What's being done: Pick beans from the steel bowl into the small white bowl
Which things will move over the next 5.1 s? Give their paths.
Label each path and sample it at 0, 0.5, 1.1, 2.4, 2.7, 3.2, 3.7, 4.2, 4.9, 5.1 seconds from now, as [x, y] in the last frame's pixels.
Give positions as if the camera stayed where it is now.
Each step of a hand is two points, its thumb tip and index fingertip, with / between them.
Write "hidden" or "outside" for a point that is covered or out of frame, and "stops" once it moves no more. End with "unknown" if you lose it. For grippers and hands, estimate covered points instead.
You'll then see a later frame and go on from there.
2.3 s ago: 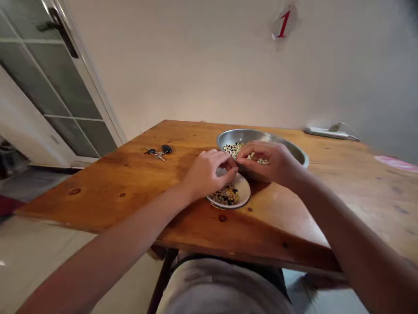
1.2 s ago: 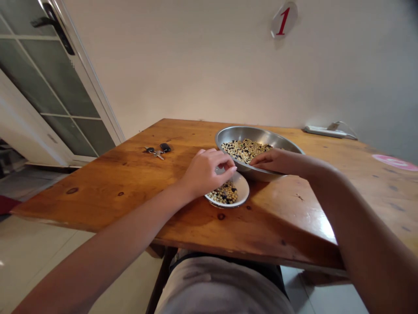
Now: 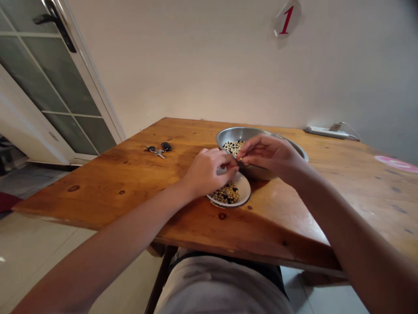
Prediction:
pinch of beans: hidden hidden hidden hidden hidden hidden [250, 156] [236, 157] stops
right hand: [243, 160]/[243, 154] [242, 162]/[243, 157] [239, 163]/[236, 155] [260, 164]/[243, 166] unknown

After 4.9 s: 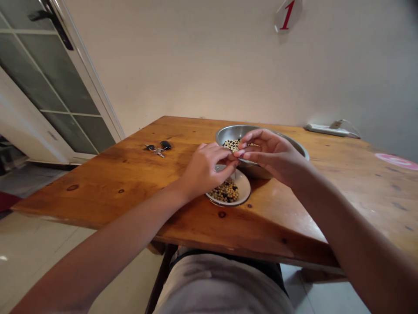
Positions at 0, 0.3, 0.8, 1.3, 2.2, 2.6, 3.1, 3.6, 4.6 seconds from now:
left hand: [236, 163]/[233, 165] [235, 162]/[234, 165] [235, 162]/[233, 166] [235, 162]/[233, 167] [238, 164]/[236, 166] [238, 165]/[240, 158] [240, 168]/[229, 162] [241, 169]/[229, 164] [240, 168]/[230, 161]
right hand: [244, 156]/[246, 143] [245, 155]/[248, 142] [243, 161]/[242, 145] [241, 157]/[240, 158] [252, 163]/[249, 169] [257, 160]/[256, 157] [250, 152]/[255, 147] [246, 153]/[247, 148] [243, 157]/[243, 150]

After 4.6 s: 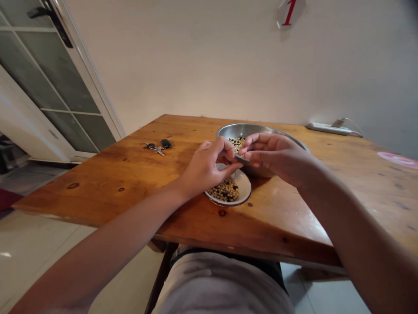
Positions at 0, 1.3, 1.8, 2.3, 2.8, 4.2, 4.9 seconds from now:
pinch of beans: [243, 152] [243, 152] [242, 151] [238, 157] [236, 157] hidden hidden
right hand: [244, 155]/[244, 148] [246, 156]/[245, 146] [246, 155]/[245, 144] [243, 158]/[239, 147] [241, 155]/[240, 156] unknown

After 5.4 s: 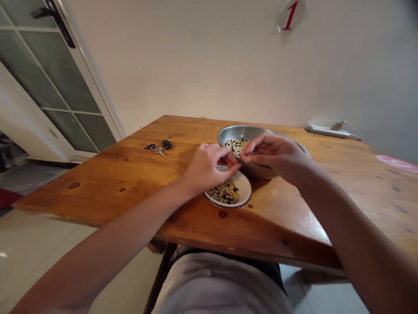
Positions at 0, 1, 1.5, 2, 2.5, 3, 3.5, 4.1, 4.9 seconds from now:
left hand: [239, 167]/[233, 168] [239, 166]/[232, 166] [238, 164]/[231, 165] [241, 167]/[236, 164] [241, 168]/[236, 166] [233, 167]/[235, 170] [236, 161]/[238, 162] [231, 145]/[234, 144] [233, 153]/[237, 153]
right hand: [247, 160]/[250, 153] [247, 162]/[250, 155] [242, 162]/[241, 156] [242, 162]/[241, 160] [242, 165]/[241, 163] [250, 155]/[248, 148] [247, 159]/[244, 148] [240, 172]/[232, 169] [249, 152]/[249, 139]

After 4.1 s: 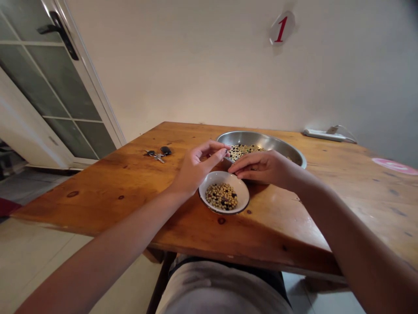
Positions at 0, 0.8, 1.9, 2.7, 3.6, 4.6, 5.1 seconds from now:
left hand: [227, 152]/[231, 151] [230, 159]/[234, 159] [236, 180]/[234, 184] [236, 180]/[231, 185] [232, 179]/[227, 186] [229, 176]/[224, 185] [229, 173]/[223, 183]
right hand: [237, 178]/[229, 175] [245, 159]/[245, 146] [243, 167]/[242, 150] [241, 168]/[239, 153] [239, 166]/[237, 155] [239, 165]/[233, 158] [239, 159]/[232, 152]

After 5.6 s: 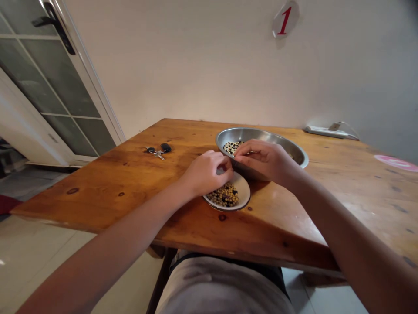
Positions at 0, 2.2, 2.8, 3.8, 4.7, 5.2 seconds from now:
right hand: [237, 159]/[236, 161] [258, 161]/[252, 163] [256, 158]/[252, 156] [254, 156]/[258, 148] [250, 159]/[255, 157] [254, 160]/[257, 156]

